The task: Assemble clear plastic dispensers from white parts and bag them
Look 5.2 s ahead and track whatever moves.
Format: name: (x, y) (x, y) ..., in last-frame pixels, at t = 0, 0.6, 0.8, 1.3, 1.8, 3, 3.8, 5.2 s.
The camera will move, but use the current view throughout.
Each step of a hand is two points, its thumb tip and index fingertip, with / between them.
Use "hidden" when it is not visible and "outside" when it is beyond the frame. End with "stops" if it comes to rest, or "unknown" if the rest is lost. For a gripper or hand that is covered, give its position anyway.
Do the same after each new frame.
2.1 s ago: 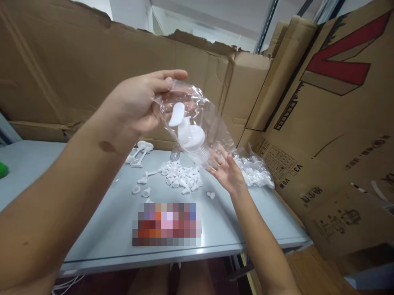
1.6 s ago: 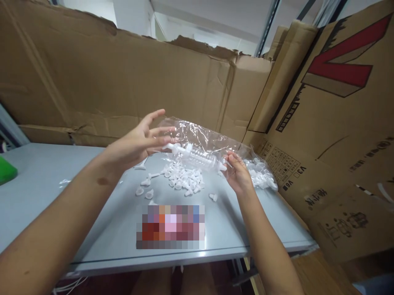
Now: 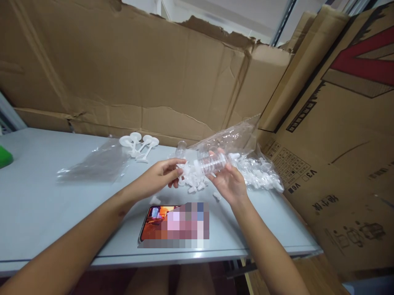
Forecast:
clear plastic bag: (219, 147) (217, 146) (213, 148) (210, 151) (211, 151) (207, 153) (205, 156) (194, 168)
clear dispenser with white plunger: (204, 165) (203, 158) (209, 162) (215, 160) (216, 161) (210, 167) (215, 162) (202, 169)
left hand: (185, 168)/(188, 165) (181, 164)/(180, 165) (187, 168)/(187, 163) (189, 170)/(192, 166) (180, 163)/(193, 158) (192, 172)/(191, 167) (167, 153)/(170, 149) (180, 166)/(182, 157)
right hand: (225, 164)/(221, 151) (228, 158)/(226, 153) (217, 163)/(221, 161) (211, 166)/(213, 166) (212, 166)/(215, 163) (205, 175)/(206, 159) (228, 158)/(227, 160) (213, 162)/(211, 165)

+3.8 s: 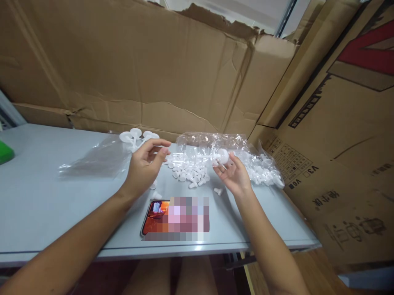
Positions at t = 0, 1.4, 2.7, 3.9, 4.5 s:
clear plastic bag: (206, 152) (195, 164) (189, 185) (183, 139) (196, 136)
clear dispenser with white plunger: (215, 157) (203, 165) (203, 180) (206, 161) (216, 156)
left hand: (168, 149)/(170, 144) (181, 162)/(182, 153) (195, 184)/(199, 166) (168, 147)/(167, 150) (182, 158)/(180, 162)
right hand: (229, 153)/(228, 155) (214, 158)/(212, 161) (213, 158)/(200, 170) (206, 178)/(207, 166) (215, 171)/(220, 155)

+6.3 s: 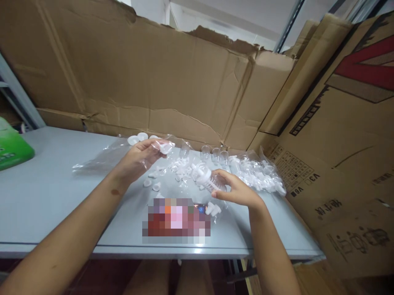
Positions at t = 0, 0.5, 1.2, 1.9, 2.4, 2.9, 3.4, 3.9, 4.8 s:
clear plastic bag: (190, 172) (190, 173) (197, 157) (196, 165) (191, 179) (191, 180) (196, 147) (196, 149) (191, 173)
clear dispenser with white plunger: (206, 177) (207, 177) (211, 166) (212, 171) (206, 180) (206, 180) (217, 165) (213, 164) (208, 177)
small white plastic nozzles: hidden hidden hidden (171, 149) (161, 152) hidden hidden hidden hidden
left hand: (162, 144)/(167, 146) (165, 147)/(169, 145) (183, 184)/(189, 182) (173, 151)/(173, 143) (159, 155)/(161, 144) (169, 163)/(174, 155) (182, 171)/(184, 168) (178, 176)/(185, 174) (167, 150)/(172, 152)
right hand: (213, 194)/(209, 180) (213, 192)/(210, 179) (216, 183)/(216, 169) (217, 186)/(215, 172) (214, 195)/(210, 180) (214, 194)/(210, 180) (223, 183)/(218, 167) (219, 180)/(217, 166) (213, 190)/(210, 177)

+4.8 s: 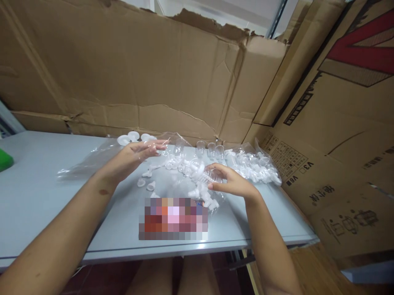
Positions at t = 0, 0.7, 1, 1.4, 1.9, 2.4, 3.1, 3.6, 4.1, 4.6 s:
clear plastic bag: (185, 170) (186, 162) (186, 154) (187, 150) (175, 159) (187, 168) (191, 179) (194, 190) (195, 193) (195, 194)
clear dispenser with white plunger: (203, 173) (203, 170) (201, 166) (201, 165) (185, 173) (187, 188) (195, 200) (194, 204) stops
left hand: (158, 148)/(163, 150) (144, 132)/(149, 135) (162, 144)/(160, 148) (159, 141)/(152, 143) (172, 149)/(174, 137) (179, 153)/(180, 132) (176, 144)/(176, 135) (168, 146)/(167, 150) (167, 150)/(167, 150) (165, 161)/(165, 143)
right hand: (208, 186)/(205, 172) (208, 180)/(208, 168) (207, 177)/(209, 167) (206, 175)/(210, 166) (195, 185)/(199, 175) (218, 152)/(224, 135) (230, 151)/(231, 146) (238, 159)/(236, 161) (242, 162)/(240, 162) (244, 169)/(242, 166)

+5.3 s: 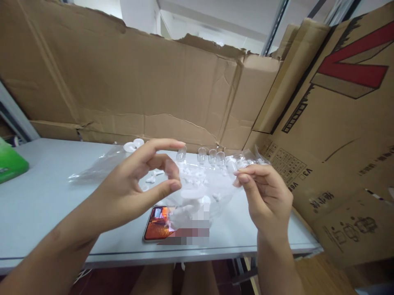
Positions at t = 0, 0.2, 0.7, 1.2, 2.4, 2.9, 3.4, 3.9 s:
clear plastic bag: (198, 198) (197, 198) (200, 199) (195, 203) (199, 202) (199, 202) (197, 207) (202, 220)
clear dispenser with white plunger: (198, 210) (197, 209) (199, 208) (199, 214) (201, 215) (201, 215) (200, 218) (204, 227)
right hand: (242, 177)/(241, 173) (241, 178)/(241, 174) (232, 185)/(237, 160) (220, 178)/(208, 161) (237, 174)/(230, 168) (221, 176)/(221, 180) (226, 178)/(228, 186) (239, 183)/(233, 184)

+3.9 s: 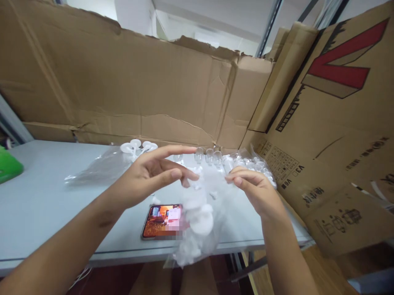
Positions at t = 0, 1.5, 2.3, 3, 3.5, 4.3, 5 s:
clear plastic bag: (197, 215) (193, 154) (192, 147) (195, 145) (194, 147) (216, 144) (238, 160)
clear dispenser with white plunger: (199, 221) (184, 168) (192, 154) (193, 152) (193, 153) (215, 147) (238, 162)
left hand: (183, 170)/(193, 151) (179, 155)/(177, 157) (184, 163)/(183, 162) (183, 161)/(182, 164) (184, 161)/(181, 165) (185, 169)/(185, 161) (180, 166)/(181, 163)
right hand: (233, 180)/(227, 180) (217, 159)/(200, 160) (202, 169)/(201, 164) (203, 169)/(202, 163) (204, 167)/(203, 164) (224, 160)/(227, 153) (257, 159)/(255, 153)

